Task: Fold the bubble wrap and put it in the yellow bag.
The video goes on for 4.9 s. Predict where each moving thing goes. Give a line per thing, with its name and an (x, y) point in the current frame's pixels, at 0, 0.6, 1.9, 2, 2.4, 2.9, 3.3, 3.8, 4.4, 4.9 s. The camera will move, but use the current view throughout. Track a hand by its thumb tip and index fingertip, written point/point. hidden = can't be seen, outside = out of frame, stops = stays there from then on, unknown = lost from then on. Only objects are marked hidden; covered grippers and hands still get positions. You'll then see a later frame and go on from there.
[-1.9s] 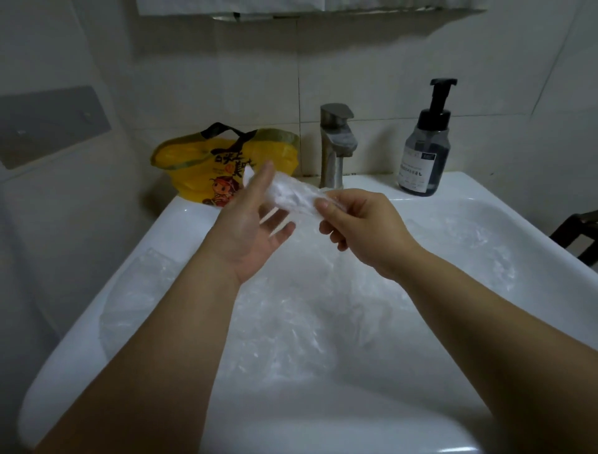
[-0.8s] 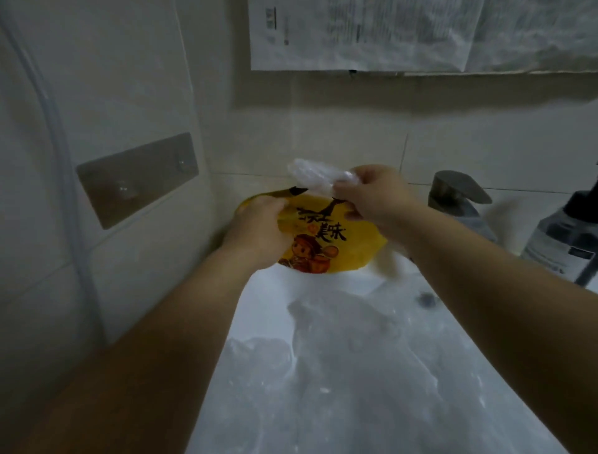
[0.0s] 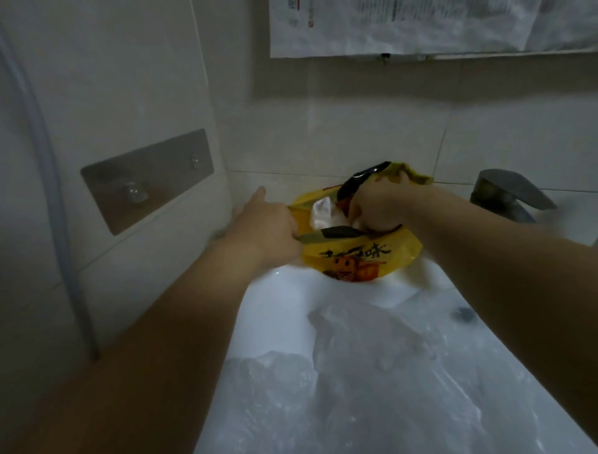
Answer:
yellow bag with black handles: (353, 242) (341, 229) (389, 296) stops
clear plastic wrap: (388, 367) (388, 367) (388, 367) (388, 367) (458, 336) (442, 323) (455, 331) (462, 329) (450, 318) (427, 287)
left hand: (293, 239)/(288, 249) (291, 185)/(295, 186) (413, 390)/(427, 357) (410, 360)/(414, 337) (501, 348)/(520, 322) (487, 335)/(464, 320) (509, 371)/(507, 340) (507, 366)/(497, 364) (482, 328)/(485, 315) (419, 278)/(408, 276)
right hand: (352, 221)/(342, 210) (351, 199)/(362, 197) (510, 365)/(497, 334) (506, 374)/(492, 344) (525, 354)/(505, 336) (595, 335)/outside (538, 349)/(505, 336) (590, 317)/(539, 345) (527, 381)/(543, 286) (544, 387)/(534, 299)

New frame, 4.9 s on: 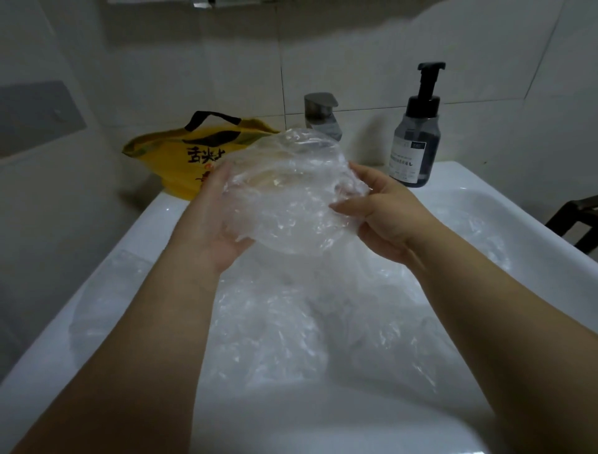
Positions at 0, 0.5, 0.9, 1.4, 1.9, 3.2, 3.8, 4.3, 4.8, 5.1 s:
clear plastic wrap: (288, 192) (313, 208) (316, 200) (307, 201) (306, 204) (333, 204) (333, 162) (335, 180) (341, 184) (338, 179)
left hand: (240, 157)/(249, 170) (292, 204)/(305, 186) (268, 167)/(284, 184) (240, 181)/(247, 180) (256, 190)/(253, 167) (309, 250)/(302, 244) (322, 212)/(319, 209) (322, 235)/(333, 223) (334, 247)/(336, 242) (329, 204)/(325, 211)
right hand: (326, 212)/(327, 166) (328, 180)/(316, 201) (350, 157)/(354, 176) (366, 166)/(357, 167) (345, 213)/(350, 169) (387, 132)/(339, 160) (336, 169)/(321, 161) (285, 210)/(269, 225) (360, 141)/(315, 167) (318, 197)/(304, 203)

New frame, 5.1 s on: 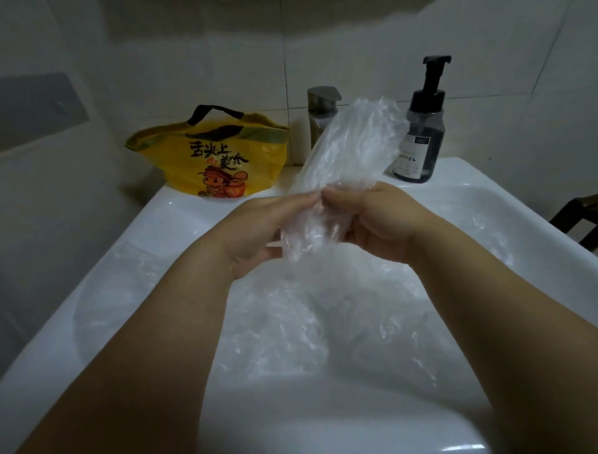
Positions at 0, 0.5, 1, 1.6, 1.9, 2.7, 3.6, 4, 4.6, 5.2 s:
clear plastic wrap: (341, 173) (302, 227) (285, 209) (304, 196) (315, 207) (309, 189) (320, 210) (322, 198) (324, 202) (337, 186)
left hand: (331, 197)/(327, 205) (272, 161)/(295, 167) (272, 212)/(277, 207) (295, 232)/(316, 194) (300, 244)/(328, 204) (290, 189)/(295, 172) (280, 177)/(287, 203) (308, 217)/(307, 190) (324, 230)/(320, 232) (335, 226)/(336, 225)
right hand: (320, 191)/(306, 197) (303, 248)/(297, 253) (325, 228)/(310, 152) (308, 184)/(306, 202) (314, 177)/(324, 180) (331, 182)/(331, 177) (343, 180)/(346, 201) (327, 211)/(333, 173) (331, 170)/(329, 162) (311, 177)/(297, 190)

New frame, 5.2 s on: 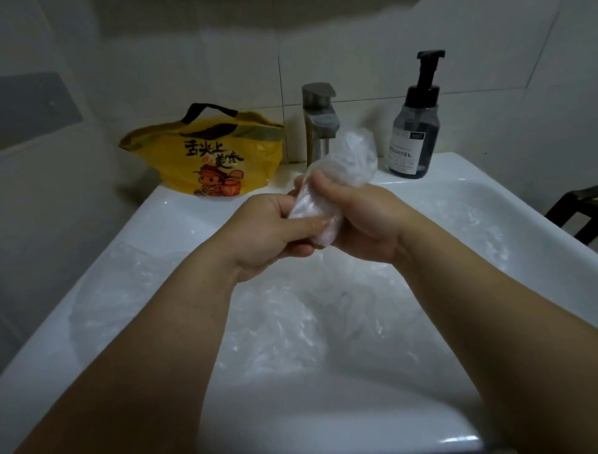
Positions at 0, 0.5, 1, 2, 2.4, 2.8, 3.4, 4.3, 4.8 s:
yellow bag with black handles: (206, 153) (206, 153) (206, 153) (206, 153) (206, 153) (206, 153) (206, 153) (206, 153) (220, 151)
clear plastic wrap: (332, 183) (310, 179) (311, 181) (310, 186) (311, 190) (318, 204) (336, 194) (285, 182) (230, 103)
left hand: (330, 223)/(331, 222) (283, 183)/(288, 171) (282, 182)/(291, 177) (287, 180)/(285, 182) (288, 193)/(282, 188) (314, 227)/(315, 232) (335, 216)/(338, 223) (253, 175)/(261, 183) (195, 134)/(199, 112)
right hand: (306, 174)/(291, 187) (333, 164)/(324, 172) (338, 176)/(322, 175) (325, 180)/(329, 188) (333, 188)/(328, 191) (329, 194)/(327, 196) (331, 153)/(313, 177) (315, 178)/(313, 190) (253, 85)/(255, 98)

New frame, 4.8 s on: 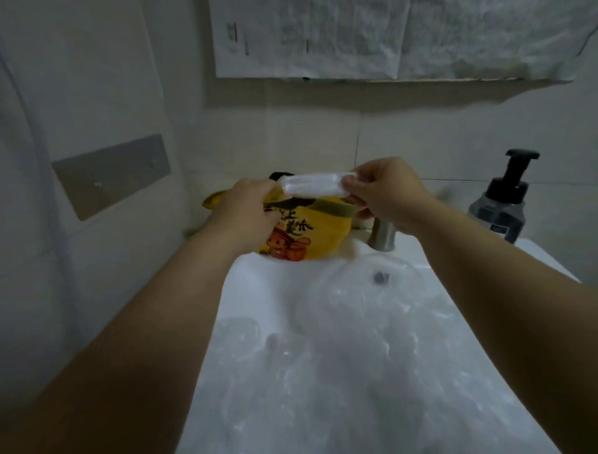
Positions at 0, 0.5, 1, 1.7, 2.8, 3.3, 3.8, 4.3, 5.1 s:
yellow bag with black handles: (297, 225) (288, 222) (285, 218) (332, 292) stops
clear plastic wrap: (374, 314) (374, 314) (374, 314) (374, 314) (344, 245) (355, 256) (370, 262) (371, 268) (395, 282)
left hand: (278, 208)/(282, 186) (262, 198)/(275, 194) (266, 202)/(267, 186) (375, 301)/(364, 277) (347, 258)/(357, 253) (359, 266)/(363, 254) (351, 260)/(349, 259) (353, 257)/(359, 263) (398, 297)/(405, 301)
right hand: (341, 171)/(340, 182) (299, 194)/(304, 199) (319, 171)/(319, 180) (424, 331)/(432, 306) (392, 300)/(399, 243) (404, 269)/(384, 266) (438, 259)/(416, 258) (413, 287)/(422, 284) (449, 249)/(441, 263)

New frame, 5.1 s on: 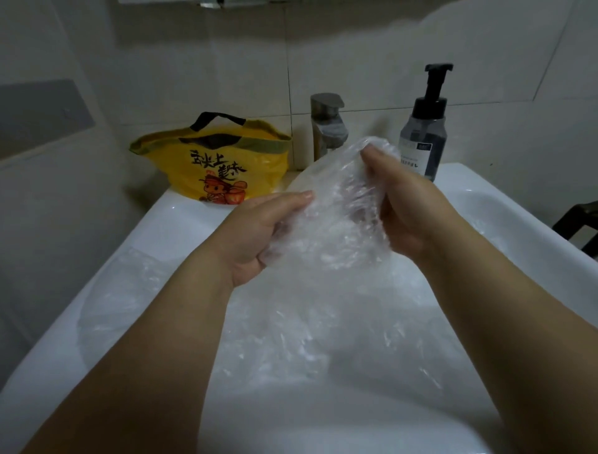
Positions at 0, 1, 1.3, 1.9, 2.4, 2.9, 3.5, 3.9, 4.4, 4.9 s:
clear plastic wrap: (335, 208) (299, 199) (304, 187) (307, 187) (302, 199) (304, 180) (284, 176) (289, 164) (312, 172) (337, 149)
left hand: (313, 197)/(324, 205) (235, 151)/(270, 159) (292, 174)/(288, 159) (237, 160)/(241, 134) (264, 193)/(249, 162) (237, 162)/(243, 154) (299, 190)/(298, 178) (274, 163)/(272, 154) (267, 166)/(272, 163) (330, 221)/(334, 211)
right hand: (358, 148)/(351, 162) (337, 177)/(334, 177) (342, 171)/(345, 142) (344, 190)/(336, 155) (350, 195)/(349, 166) (367, 152)/(357, 160) (336, 160)/(337, 171) (325, 202)/(319, 203) (317, 175)/(318, 181) (358, 135)/(305, 152)

